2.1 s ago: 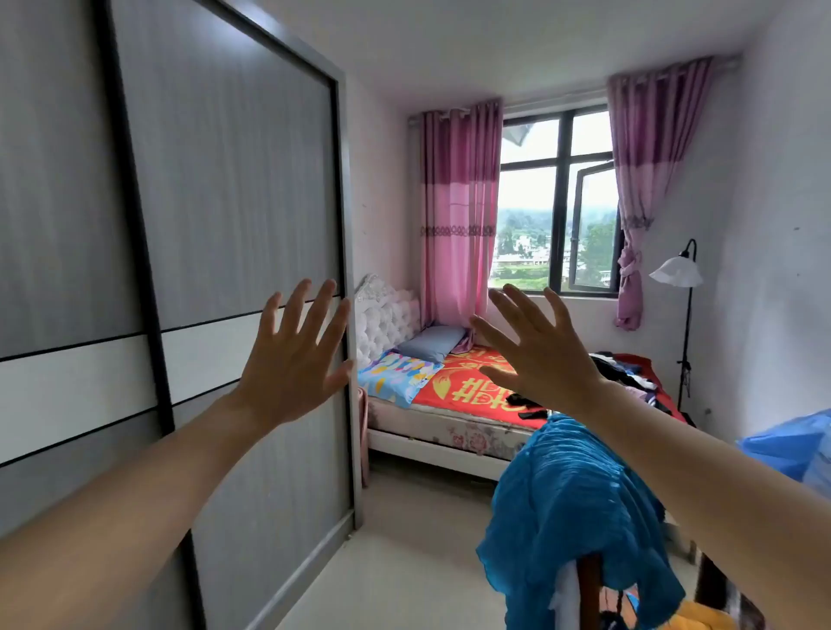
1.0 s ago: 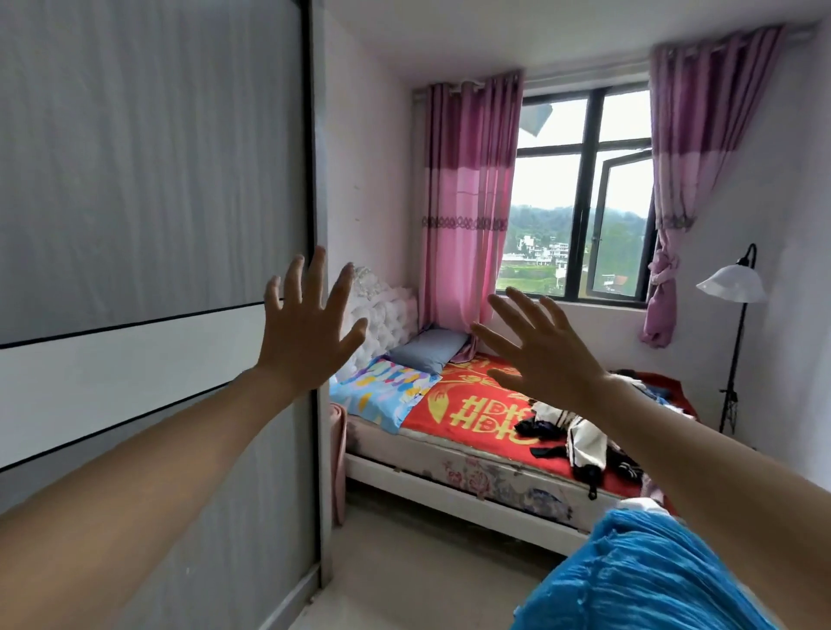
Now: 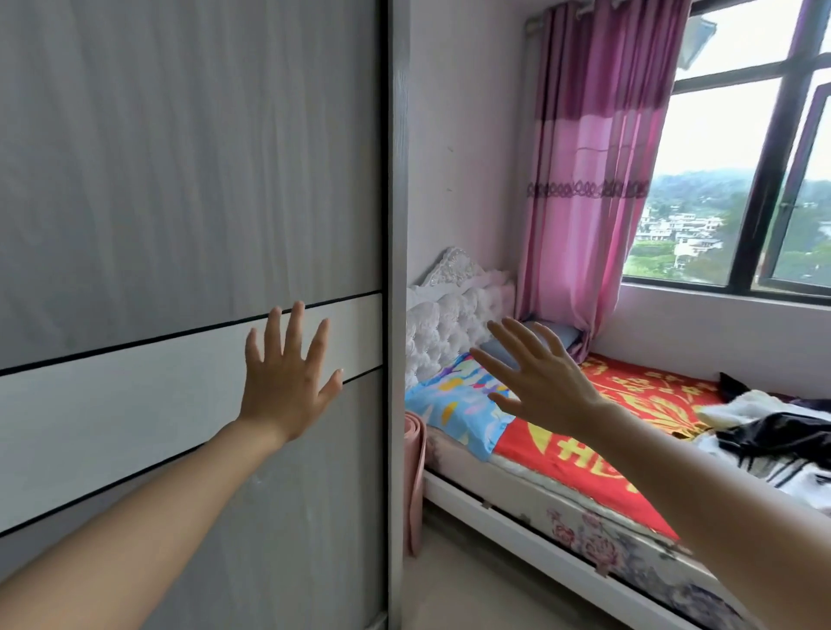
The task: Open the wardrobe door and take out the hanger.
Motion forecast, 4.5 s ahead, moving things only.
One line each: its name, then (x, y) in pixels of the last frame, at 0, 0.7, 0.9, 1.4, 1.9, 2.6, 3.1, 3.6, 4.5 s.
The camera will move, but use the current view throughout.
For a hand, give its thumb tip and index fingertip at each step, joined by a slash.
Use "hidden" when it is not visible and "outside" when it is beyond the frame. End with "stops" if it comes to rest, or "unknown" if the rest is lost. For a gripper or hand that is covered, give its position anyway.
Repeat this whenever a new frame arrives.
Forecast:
grey sliding wardrobe door with white band: (195, 325) (195, 325) (195, 325) (199, 293) (205, 303) (159, 314) (61, 320) outside outside
left hand: (337, 369)/(319, 332) (384, 317)/(368, 293) (344, 321)/(325, 297) (284, 322)/(277, 288) (285, 320)/(277, 289) (241, 331)/(232, 297) (154, 351)/(137, 312) (11, 389)/outside outside
right hand: (494, 404)/(477, 346) (469, 315)/(460, 291) (432, 325)/(423, 303) (346, 313)/(341, 278) (332, 305)/(335, 277) (299, 318)/(301, 285) (258, 330)/(245, 299) (229, 339)/(212, 298) (45, 365)/outside

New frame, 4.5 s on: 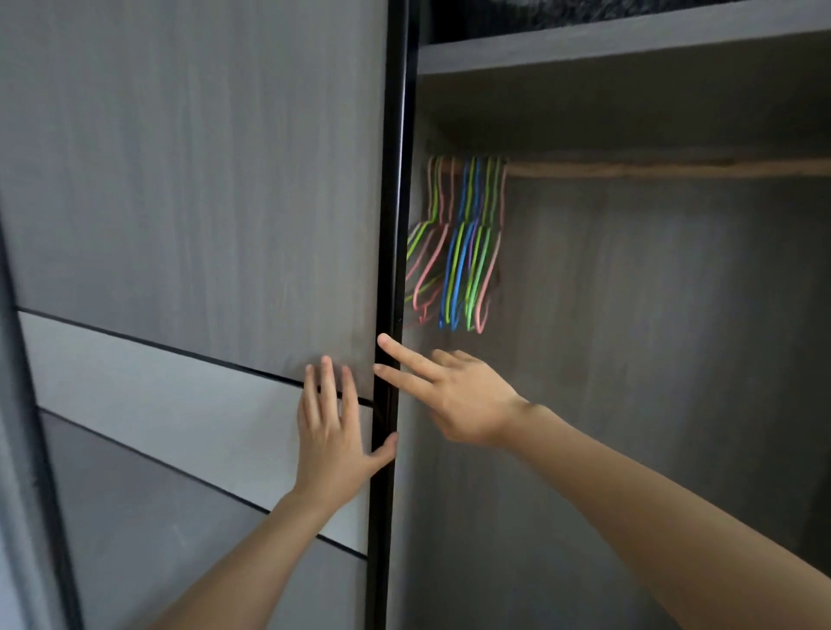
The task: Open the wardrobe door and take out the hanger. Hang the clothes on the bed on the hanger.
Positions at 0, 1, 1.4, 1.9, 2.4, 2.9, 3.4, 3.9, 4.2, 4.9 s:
grey sliding wardrobe door with white band: (214, 318) (175, 305) (175, 305) (175, 305) hidden hidden hidden hidden hidden hidden
pink wire hanger: (492, 266) (477, 263) (491, 257) (586, 237) outside hidden hidden hidden hidden hidden
left hand: (393, 430)/(347, 370) (329, 392)/(299, 360) (330, 401)/(301, 364) (393, 416)/(378, 360) outside/(770, 508) unknown
right hand: (442, 415)/(384, 366) (466, 296)/(461, 316) (507, 272)/(495, 289) (651, 289)/(630, 320) unknown

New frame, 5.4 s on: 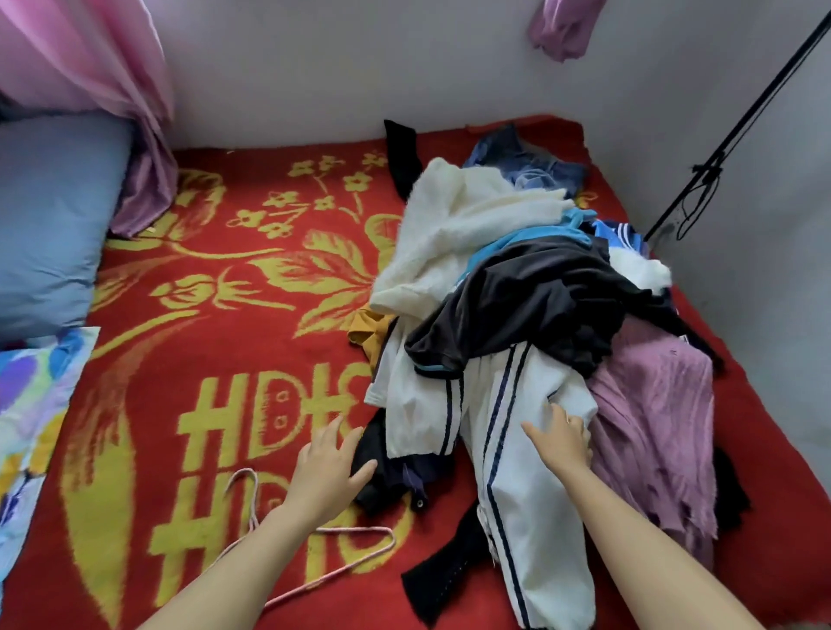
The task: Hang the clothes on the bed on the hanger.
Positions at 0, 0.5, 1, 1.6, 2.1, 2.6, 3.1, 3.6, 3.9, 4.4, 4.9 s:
white jacket with navy collar and stripes: (506, 442) (508, 441) (529, 427) (434, 467) outside (317, 626) (260, 509) outside outside outside outside
left hand: (374, 453)/(360, 415) (386, 452)/(366, 430) (445, 458)/(428, 426) (316, 396)/(321, 429) (232, 519)/(261, 507) (267, 570)/(254, 590) (35, 455)/(22, 491) outside outside outside outside
right hand: (524, 421)/(553, 407) (540, 428)/(541, 435) (604, 398)/(604, 406) (593, 192)/(595, 231) (225, 622)/outside outside (382, 547)/(428, 492) (190, 372)/(165, 381) outside outside outside

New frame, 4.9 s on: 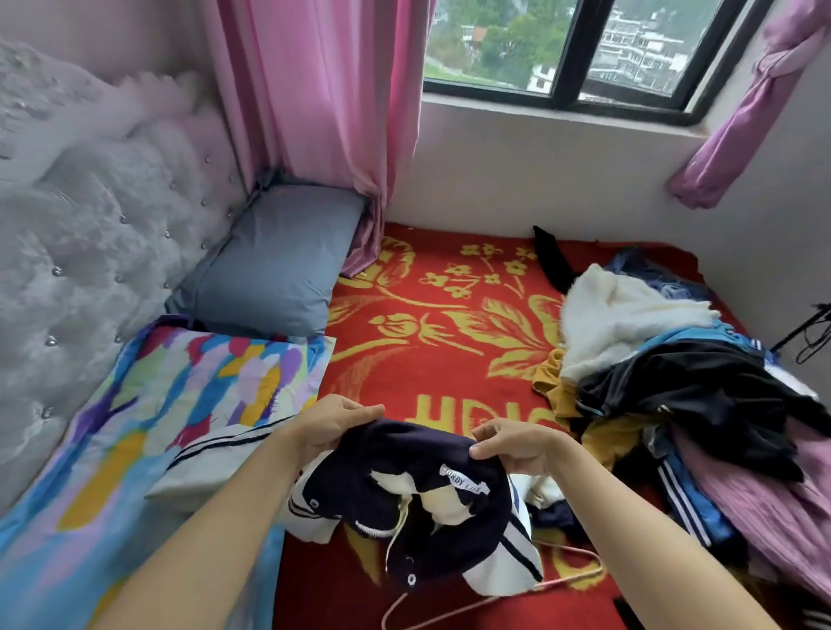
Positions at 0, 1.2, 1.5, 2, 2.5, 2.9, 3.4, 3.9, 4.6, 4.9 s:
pink wire hanger: (493, 588) (493, 588) (493, 588) (493, 588) (493, 588) (493, 588) (493, 588) (493, 588) (531, 499) (560, 517)
white jacket with navy collar and stripes: (396, 500) (376, 395) (330, 388) (338, 441) (345, 428) (345, 410) (382, 427) (388, 438) (389, 442) (388, 450)
left hand: (393, 406)/(379, 434) (274, 235)/(253, 251) (215, 231)/(197, 231) (248, 378)/(229, 359) (242, 475)/(245, 468) (274, 411)/(260, 400) (361, 446)/(354, 444) (367, 468)/(349, 474) (367, 482)/(349, 488) (359, 508)/(346, 520)
right hand: (465, 468)/(468, 459) (496, 256)/(488, 266) (450, 218)/(446, 233) (411, 319)/(411, 342) (439, 307)/(435, 325) (430, 279)/(432, 296) (495, 485)/(504, 491) (471, 522)/(488, 526) (499, 556)/(493, 554) (511, 576)/(507, 578)

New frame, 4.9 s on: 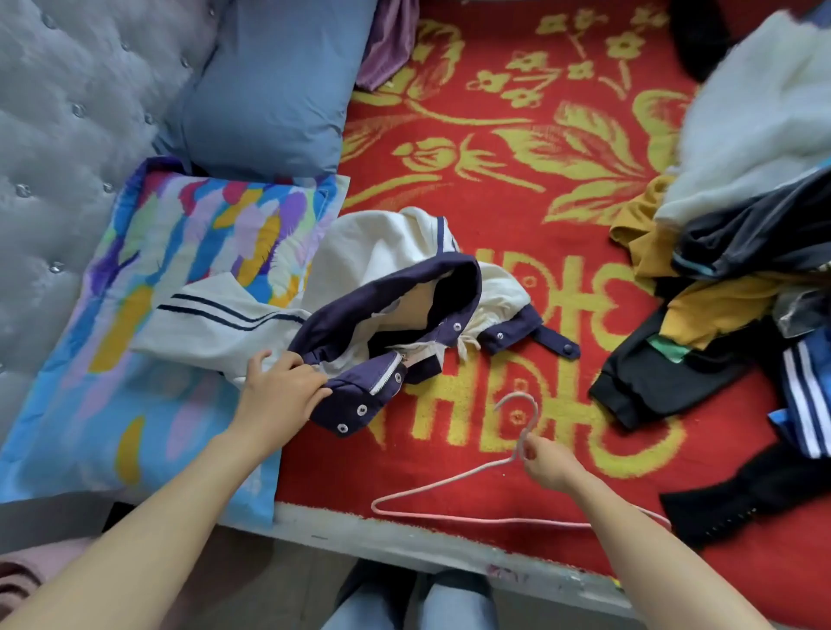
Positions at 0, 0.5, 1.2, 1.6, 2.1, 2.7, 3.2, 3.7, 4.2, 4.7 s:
pink wire hanger: (519, 483) (641, 495) hidden hidden hidden hidden hidden hidden hidden hidden
white jacket with navy collar and stripes: (364, 318) (329, 336) (253, 369) (163, 395) (155, 394) outside outside (6, 304) (19, 293) (98, 238)
left hand: (320, 383)/(308, 395) (297, 346)/(287, 346) (195, 310)/(188, 326) (203, 238)/(206, 245) outside/(94, 204) unknown
right hand: (526, 458)/(521, 458) (558, 320)/(579, 344) (376, 216)/(394, 240) (340, 101)/(339, 168) (465, 112)/(450, 168) outside/(515, 28) outside unknown

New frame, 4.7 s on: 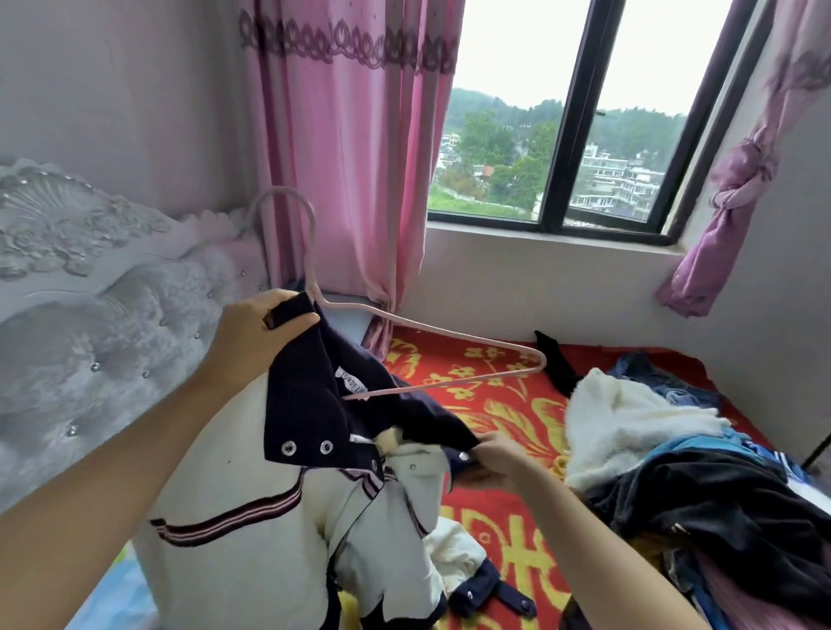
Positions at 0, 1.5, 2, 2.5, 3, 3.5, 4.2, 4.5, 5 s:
pink wire hanger: (344, 344) (326, 308) (322, 309) (281, 200) (245, 238) (309, 251) (299, 296) (314, 313) (291, 332)
white jacket with navy collar and stripes: (305, 481) (301, 444) (321, 448) (308, 375) (331, 422) (324, 431) (321, 456) (308, 481) (289, 477)
left hand: (312, 317)/(320, 305) (284, 271)/(277, 262) (299, 279)/(281, 270) (235, 154)/(215, 148) (200, 194)/(180, 195) (278, 207)/(259, 191) (247, 266)/(256, 257) (280, 271)/(277, 258) (251, 293)/(247, 285)
right hand: (468, 464)/(454, 464) (488, 312)/(486, 314) (403, 356)/(404, 329) (521, 289)/(508, 294) (535, 251)/(552, 240) (472, 308)/(468, 299) (439, 308)/(444, 289) (434, 309)/(462, 315) (440, 296)/(441, 323)

